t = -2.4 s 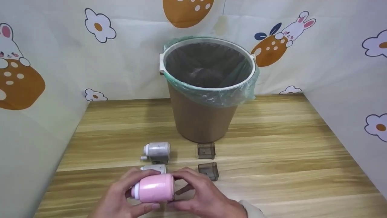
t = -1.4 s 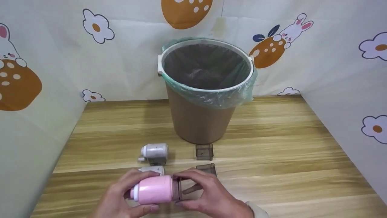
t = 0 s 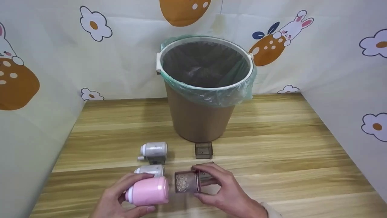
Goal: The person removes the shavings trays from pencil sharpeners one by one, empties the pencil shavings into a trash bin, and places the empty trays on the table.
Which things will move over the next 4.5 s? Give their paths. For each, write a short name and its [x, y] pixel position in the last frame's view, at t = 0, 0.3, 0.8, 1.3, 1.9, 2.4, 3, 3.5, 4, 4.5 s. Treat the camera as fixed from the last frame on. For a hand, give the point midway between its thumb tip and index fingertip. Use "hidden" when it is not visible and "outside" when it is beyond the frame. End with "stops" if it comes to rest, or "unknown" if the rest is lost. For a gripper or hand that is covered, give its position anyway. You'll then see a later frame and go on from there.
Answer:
pink pencil sharpener: [148, 191] [146, 193] [149, 196] [150, 200] [149, 200] [148, 200] [148, 200] [149, 199] stops
translucent pink shavings tray: [187, 182] [190, 179] [194, 175] [201, 170] [208, 166] [213, 163] [218, 158] [226, 150] [234, 141] [245, 125]
left hand: [150, 193] [149, 195] [150, 197] stops
right hand: [192, 183] [194, 180] [199, 177] [205, 173] [211, 168] [216, 166] [221, 161] [232, 152] [240, 144] [251, 129]

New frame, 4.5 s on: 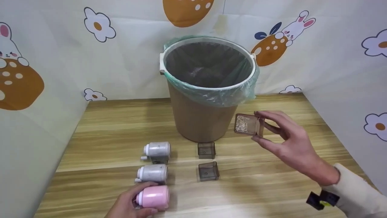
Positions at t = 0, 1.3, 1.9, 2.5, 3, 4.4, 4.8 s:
translucent pink shavings tray: [249, 125] [255, 79] [245, 65] [241, 63] [239, 63] [236, 65] [234, 60]
right hand: [254, 128] [258, 81] [247, 67] [241, 64] [236, 65] [231, 70] [231, 70]

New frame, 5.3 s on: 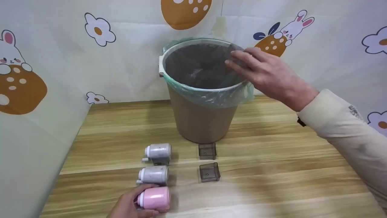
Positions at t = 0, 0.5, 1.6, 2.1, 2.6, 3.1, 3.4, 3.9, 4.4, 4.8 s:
translucent pink shavings tray: [236, 56] [239, 55] [242, 58] [238, 64] [231, 70] [230, 81] [231, 87] [235, 97] [233, 110] [235, 115]
right hand: [233, 65] [234, 57] [244, 58] [237, 66] [235, 72] [233, 82] [235, 88] [239, 98] [237, 112] [240, 118]

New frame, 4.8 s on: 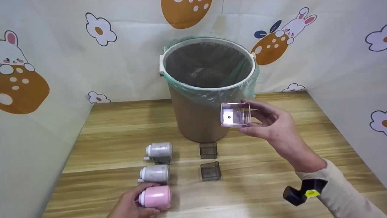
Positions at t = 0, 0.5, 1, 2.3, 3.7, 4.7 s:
translucent pink shavings tray: [235, 114] [236, 126] [232, 137] [218, 166] [214, 185] [211, 195]
right hand: [240, 117] [240, 130] [237, 141] [222, 168] [217, 186] [213, 198]

